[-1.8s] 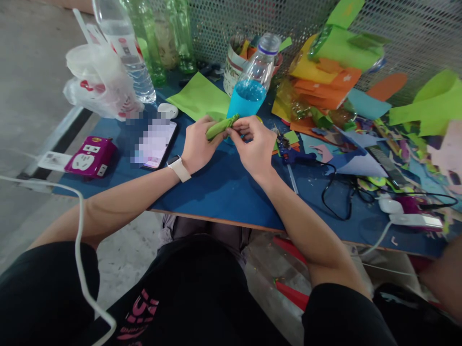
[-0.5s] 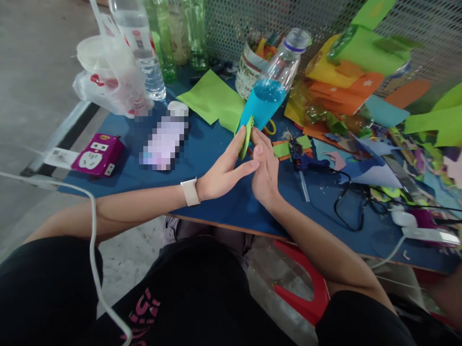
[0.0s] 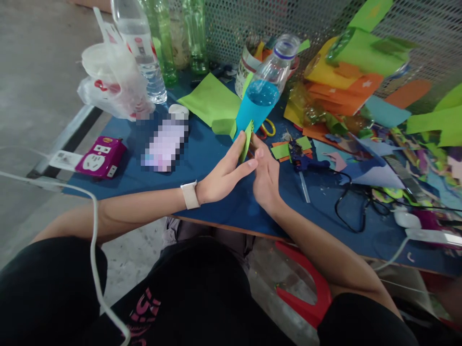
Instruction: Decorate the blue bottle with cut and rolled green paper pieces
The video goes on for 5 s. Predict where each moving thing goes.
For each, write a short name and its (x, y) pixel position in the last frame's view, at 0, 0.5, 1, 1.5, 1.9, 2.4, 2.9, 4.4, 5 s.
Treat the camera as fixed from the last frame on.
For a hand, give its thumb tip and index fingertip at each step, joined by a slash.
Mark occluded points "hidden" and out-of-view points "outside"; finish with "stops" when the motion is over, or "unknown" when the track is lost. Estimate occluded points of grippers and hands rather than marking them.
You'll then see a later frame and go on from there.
pleated green paper wing: (247, 140) (248, 141) (248, 139) (250, 139) (248, 140) (249, 139) (247, 140) (239, 138) (231, 127)
left hand: (253, 160)/(255, 125) (251, 163)/(255, 130) (247, 156)/(253, 135) (248, 155)/(253, 135) (245, 153)/(253, 134) (246, 152)/(250, 136) (243, 150)/(247, 140) (232, 162)/(243, 122) (236, 131)/(236, 124)
right hand: (256, 150)/(244, 130) (254, 149)/(241, 131) (255, 149)/(243, 135) (256, 149)/(243, 138) (254, 148)/(247, 136) (255, 147)/(250, 140) (251, 149)/(248, 138) (241, 142)/(259, 110) (251, 141)/(264, 119)

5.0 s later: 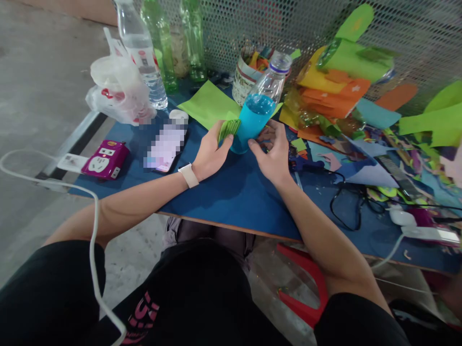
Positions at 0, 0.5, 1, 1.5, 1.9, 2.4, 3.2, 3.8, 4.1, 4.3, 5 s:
plastic bottle with blue paper band: (259, 102) (259, 103) (259, 102) (259, 102) (258, 103) (258, 104) (257, 105) (261, 111) stops
left hand: (233, 134)/(233, 127) (234, 133)/(233, 128) (238, 136)/(236, 128) (240, 137)/(237, 128) (238, 139)/(235, 129) (239, 143)/(236, 127) (239, 142)/(235, 124) (242, 144)/(236, 126) (239, 141)/(230, 119) stops
right hand: (248, 143)/(259, 123) (248, 145)/(260, 124) (247, 146)/(260, 122) (247, 145)/(260, 123) (254, 135)/(258, 125) (261, 125)/(259, 128) (257, 130)/(261, 133) (256, 135)/(262, 140) (256, 137)/(261, 142) (255, 138)/(260, 142) (259, 136)/(262, 137)

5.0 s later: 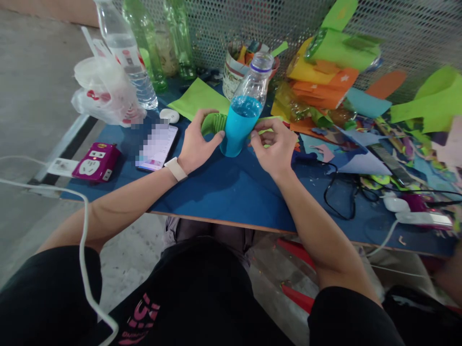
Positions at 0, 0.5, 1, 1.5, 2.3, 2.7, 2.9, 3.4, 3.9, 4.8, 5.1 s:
left hand: (228, 134)/(218, 114) (231, 139)/(220, 116) (231, 138)/(220, 118) (230, 134)/(220, 119) (220, 121)/(223, 122) (223, 125)/(224, 121) (225, 125)/(225, 121) (223, 132)/(225, 120) (231, 147)/(214, 108) (219, 145)/(205, 111) (224, 148)/(211, 114)

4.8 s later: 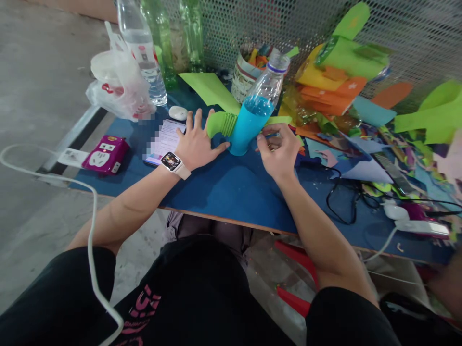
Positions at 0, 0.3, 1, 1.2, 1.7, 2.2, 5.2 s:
plastic bottle with blue paper band: (257, 105) (256, 105) (257, 104) (258, 104) (261, 104) (267, 108) (227, 43)
light green paper sheet: (212, 90) (212, 90) (212, 90) (212, 90) (212, 90) (212, 90) (265, 134)
left hand: (227, 145)/(214, 110) (231, 147)/(220, 114) (222, 150)/(213, 123) (222, 150)/(211, 123) (204, 148)/(199, 124) (209, 94)/(192, 83) (238, 102)/(221, 118)
right hand: (255, 133)/(258, 134) (254, 133)/(259, 134) (254, 134)/(260, 134) (254, 133)/(261, 134) (257, 133)/(262, 133) (258, 135)/(262, 134) (292, 110)/(290, 127)

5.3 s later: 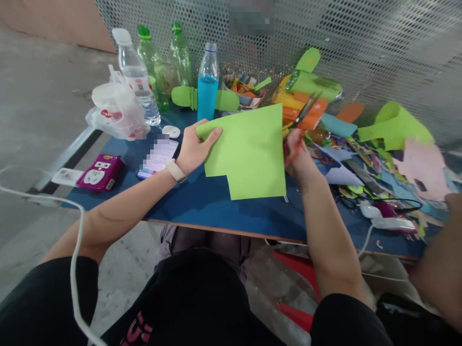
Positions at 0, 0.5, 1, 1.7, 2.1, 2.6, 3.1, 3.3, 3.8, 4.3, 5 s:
light green paper sheet: (247, 152) (259, 127) (248, 117) (232, 96) (238, 105) (242, 106) (240, 106) (238, 107) (224, 115) (220, 120) (224, 123)
scissors with red and yellow handles: (297, 121) (319, 132) (321, 133) (242, 171) (245, 168) (245, 167) (242, 166) stops
left hand: (224, 125)/(209, 137) (232, 140)/(224, 151) (232, 141)/(224, 164) (225, 131)/(218, 156) (230, 137)/(221, 161) (233, 142)/(224, 167) (233, 141)/(224, 164) (233, 141)/(224, 166) (237, 145)/(226, 169) (230, 138)/(222, 152) (233, 142)/(227, 150)
right hand: (290, 124)/(270, 143) (271, 140)/(278, 141) (301, 132)/(299, 141) (232, 176)/(246, 185) (235, 171)/(248, 181) (235, 169)/(246, 182) (231, 169)/(245, 183) (232, 167)/(247, 185) (230, 167)/(245, 182) (229, 170)/(245, 183) (230, 170)/(244, 189)

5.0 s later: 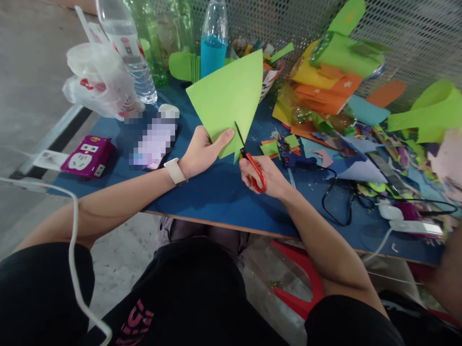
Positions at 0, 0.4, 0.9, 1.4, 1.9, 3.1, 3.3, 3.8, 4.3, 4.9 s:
light green paper sheet: (229, 100) (231, 105) (228, 110) (228, 118) (228, 130) (229, 126) (229, 126) (229, 128) (227, 127) (225, 125)
left hand: (240, 125)/(231, 136) (243, 131)/(236, 135) (234, 122)/(233, 129) (233, 122)/(234, 131) (237, 128)/(239, 132) (237, 127)/(238, 125) (237, 127)/(237, 127) (235, 127)/(235, 126) (236, 127)/(239, 126) (237, 131)/(233, 127)

